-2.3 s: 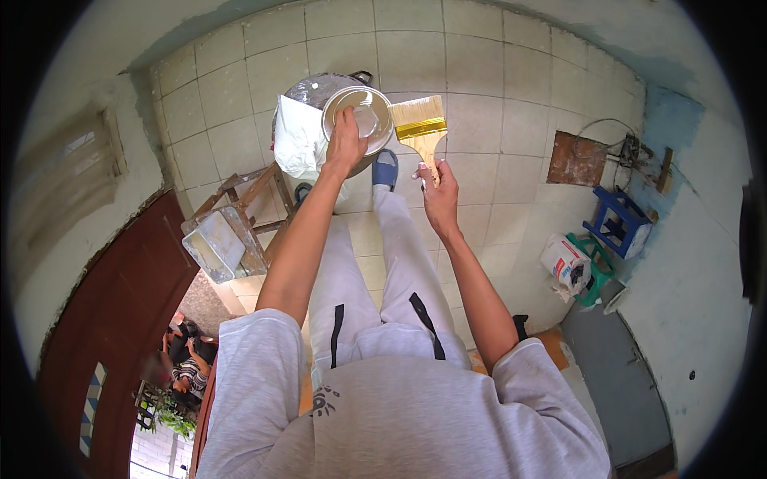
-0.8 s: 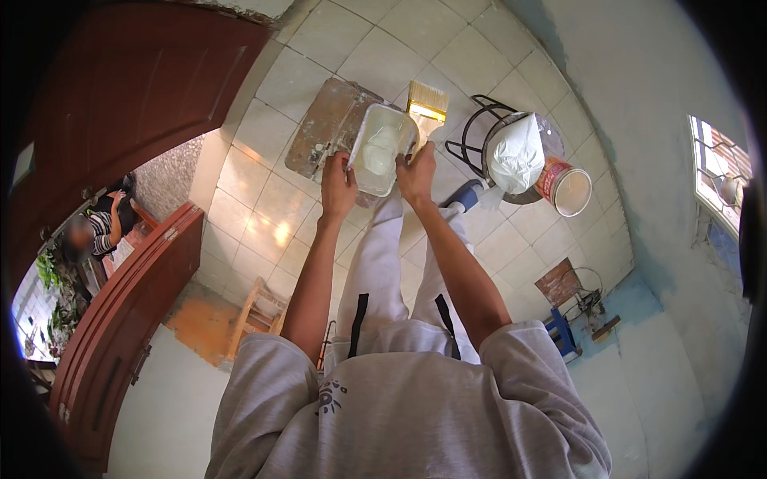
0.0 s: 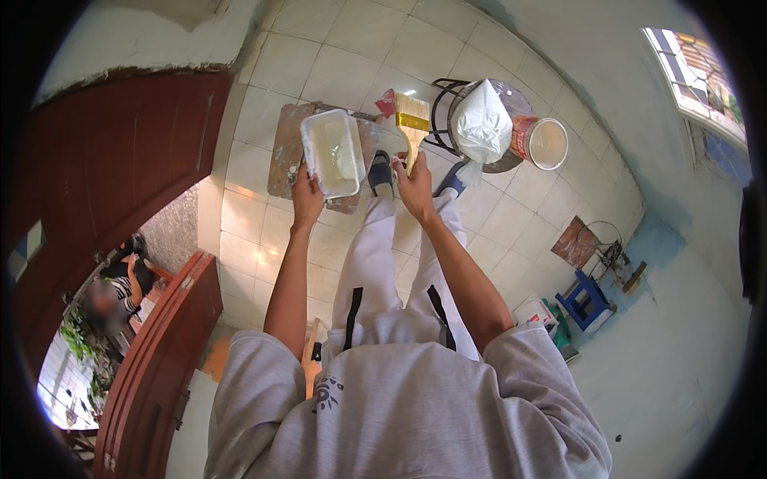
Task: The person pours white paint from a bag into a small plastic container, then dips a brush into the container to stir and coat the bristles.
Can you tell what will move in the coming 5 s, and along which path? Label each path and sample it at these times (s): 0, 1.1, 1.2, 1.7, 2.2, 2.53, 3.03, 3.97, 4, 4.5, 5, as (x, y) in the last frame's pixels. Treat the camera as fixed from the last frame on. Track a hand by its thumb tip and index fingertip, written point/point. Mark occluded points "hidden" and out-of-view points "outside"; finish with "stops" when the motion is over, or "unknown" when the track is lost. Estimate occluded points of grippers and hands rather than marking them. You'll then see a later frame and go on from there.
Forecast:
wide wooden paintbrush with gold band: (412, 127) (657, 252) (664, 255) (665, 253) (663, 259) (661, 254) (656, 247) (632, 233) (631, 231) (617, 228) (604, 229)
rectangular plastic paint container: (333, 153) (651, 231) (667, 238) (673, 229) (657, 212) (651, 203) (646, 188) (645, 155) (645, 155) (652, 161) (647, 155)
left hand: (315, 175)/(311, 159) (628, 167)/(604, 119) (657, 175)/(635, 134) (667, 171)/(655, 146) (645, 155)/(629, 128) (635, 146)/(619, 122) (622, 128)/(611, 110) (599, 105)/(589, 99) (599, 106)/(590, 99) (608, 112)/(601, 108) (598, 107)/(592, 107)
right hand: (396, 162)/(403, 157) (642, 290)/(645, 272) (646, 293)/(651, 275) (650, 288)/(659, 269) (651, 290)/(659, 274) (653, 286)/(655, 274) (650, 280)/(649, 273) (633, 267)/(635, 248) (631, 265)/(633, 247) (623, 260)/(621, 245) (613, 258)/(607, 246)

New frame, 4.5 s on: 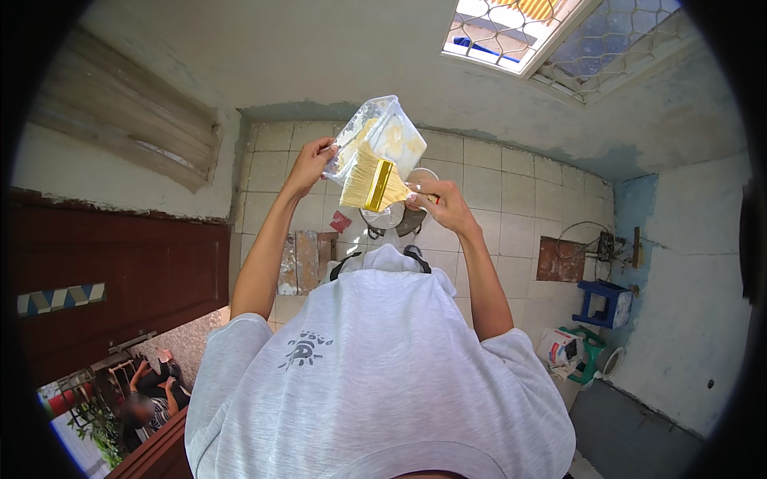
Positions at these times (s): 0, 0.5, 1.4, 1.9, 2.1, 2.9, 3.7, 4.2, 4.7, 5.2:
wide wooden paintbrush with gold band: (382, 187) (382, 194) (472, 142) (435, 112) (428, 112) (433, 93) (426, 92) (418, 91) (485, 108) (410, 174)
rectangular plastic paint container: (375, 141) (378, 141) (379, 150) (375, 170) (374, 174) (363, 167) (367, 172) (372, 172) (361, 161) (371, 173)
left hand: (337, 146)/(344, 146) (339, 148)/(345, 149) (336, 154)/(343, 153) (332, 157)/(340, 154) (333, 155)/(340, 154) (319, 159)/(346, 159) (334, 169)/(361, 163) (337, 171)/(363, 166) (343, 170)/(364, 162) (328, 168)/(368, 164)
right hand: (412, 200)/(409, 194) (410, 206)/(408, 204) (445, 153)/(439, 161) (429, 161)/(416, 136) (425, 173)/(413, 134) (414, 164)/(411, 120) (419, 168)/(408, 120) (424, 165)/(406, 121) (478, 128)/(454, 137) (441, 203)/(456, 187)

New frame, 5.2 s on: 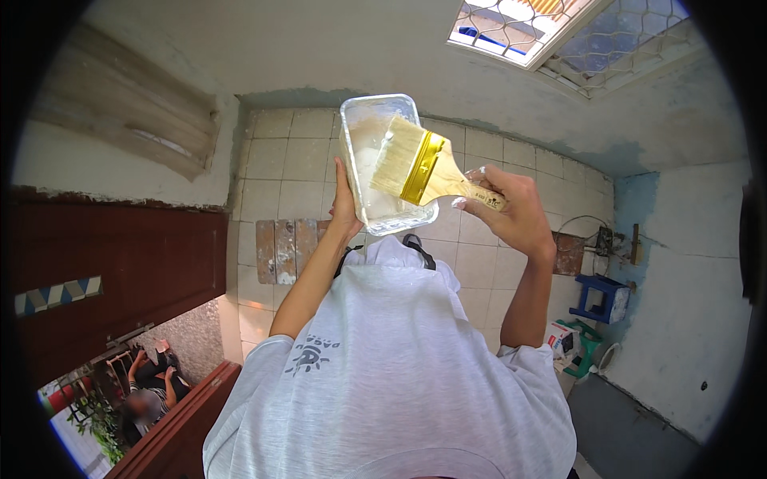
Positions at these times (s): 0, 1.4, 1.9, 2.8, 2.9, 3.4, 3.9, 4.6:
wide wooden paintbrush with gold band: (428, 170) (375, 178) (369, 199) (387, 191) (375, 175) (383, 185) (389, 177) (394, 193)
rectangular plastic paint container: (381, 164) (383, 186) (369, 182) (377, 185) (385, 190) (380, 189) (386, 192) (388, 198)
left hand: (337, 158)/(377, 154) (339, 179)/(380, 172) (333, 182)/(376, 172) (334, 186)/(378, 176) (338, 184)/(380, 173) (336, 186)/(381, 174) (340, 185)/(387, 178) (341, 190)/(386, 182)
right hand: (460, 202)/(474, 185) (378, 170)/(392, 171) (370, 181)/(383, 183) (376, 179)/(390, 182) (370, 173)/(384, 176) (388, 180)/(404, 183) (390, 174)/(404, 178) (400, 178)/(414, 186)

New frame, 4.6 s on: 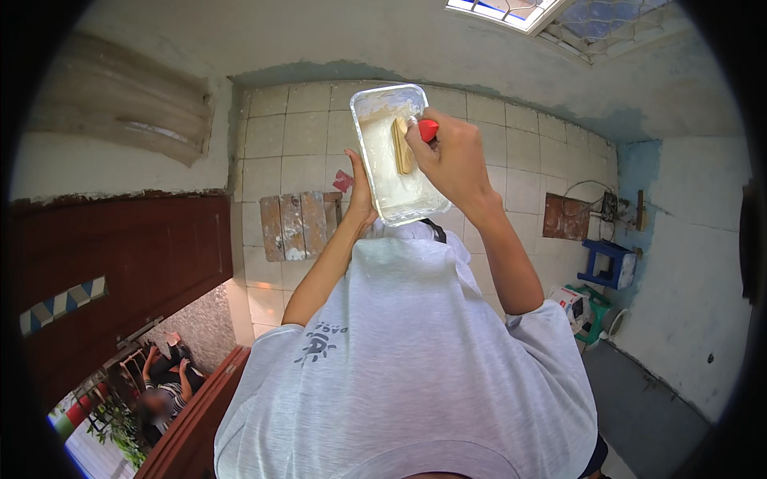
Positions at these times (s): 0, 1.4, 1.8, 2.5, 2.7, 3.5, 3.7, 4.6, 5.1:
wide wooden paintbrush with gold band: (404, 143) (395, 145) (390, 136) (407, 125) (395, 134) (407, 156) (406, 121) (414, 141) (397, 147)
rectangular plastic paint container: (395, 156) (388, 154) (388, 153) (388, 142) (397, 145) (390, 144) (412, 157) (395, 148) (395, 149)
left hand: (346, 149)/(391, 141) (335, 150)/(386, 135) (343, 146)/(388, 139) (345, 140)/(390, 134) (347, 138)/(392, 133) (354, 141)/(395, 133) (364, 141)/(406, 138) (352, 145)/(398, 136) (351, 144)/(395, 134)
right hand: (409, 126)/(424, 135) (395, 139)/(410, 144) (382, 133)/(399, 137) (411, 116)/(424, 124) (395, 128)/(408, 134) (405, 146)/(414, 149) (406, 123)/(419, 133) (412, 126)/(424, 136) (407, 134)/(418, 140)

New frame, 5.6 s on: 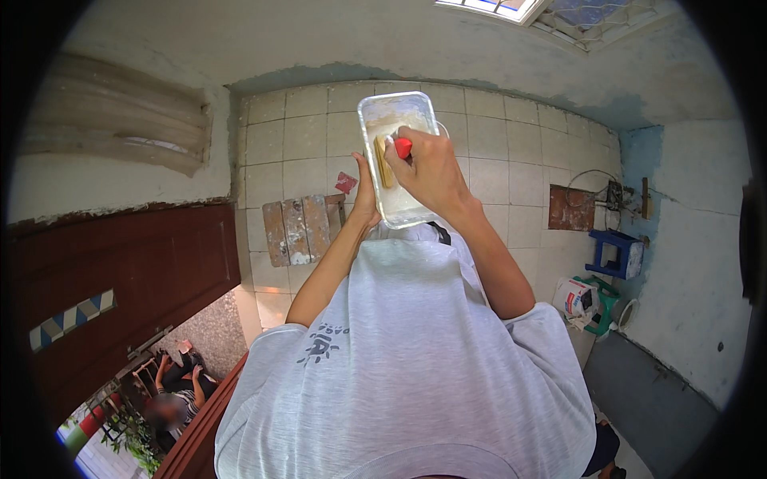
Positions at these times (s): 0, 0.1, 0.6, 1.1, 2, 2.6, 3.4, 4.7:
wide wooden paintbrush with gold band: (386, 158) (395, 172) (405, 166) (416, 166) (482, 155) (490, 153) (481, 164) (479, 164)
rectangular plastic paint container: (400, 160) (388, 155) (389, 154) (395, 146) (449, 147) (442, 143) (447, 144) (449, 153)
left hand: (350, 151)/(393, 142) (347, 151)/(392, 141) (347, 153)/(391, 143) (362, 149)/(401, 140) (414, 145)/(445, 137) (413, 147)/(441, 135) (414, 148)/(442, 135) (414, 154)/(442, 140)
right hand: (391, 142)/(407, 152) (395, 153)/(410, 162) (403, 156)/(414, 160) (420, 150)/(430, 157) (489, 140)/(496, 145) (493, 141)/(499, 145) (481, 148)/(491, 156) (482, 163)/(486, 162)

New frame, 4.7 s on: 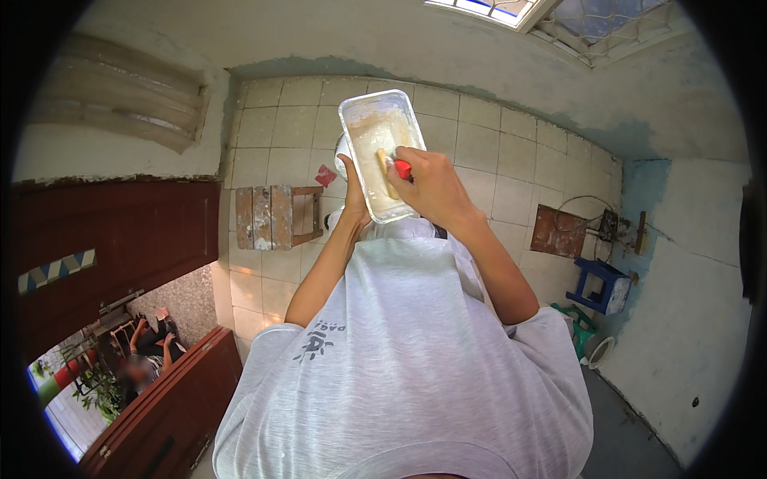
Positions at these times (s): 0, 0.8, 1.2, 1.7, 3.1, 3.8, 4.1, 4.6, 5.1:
wide wooden paintbrush with gold band: (389, 170) (396, 144) (390, 148) (351, 134) (287, 122) (306, 108) (293, 116) (320, 92) (365, 83)
rectangular plastic paint container: (385, 156) (400, 169) (392, 165) (358, 146) (316, 130) (330, 134) (318, 111) (341, 90) (375, 103)
left hand: (341, 154)/(384, 142) (348, 154)/(390, 142) (341, 155)/(383, 144) (309, 140)/(354, 131) (279, 115)/(324, 123) (292, 113)/(330, 121) (281, 100)/(327, 107) (298, 86)/(347, 86) (329, 96)/(372, 91)
right hand: (391, 169)/(400, 167) (388, 144)/(402, 147) (386, 142)/(397, 145) (348, 130)/(360, 135) (295, 108)/(305, 121) (305, 100)/(314, 114) (295, 96)/(307, 111) (329, 77)/(342, 88) (370, 73)/(382, 82)

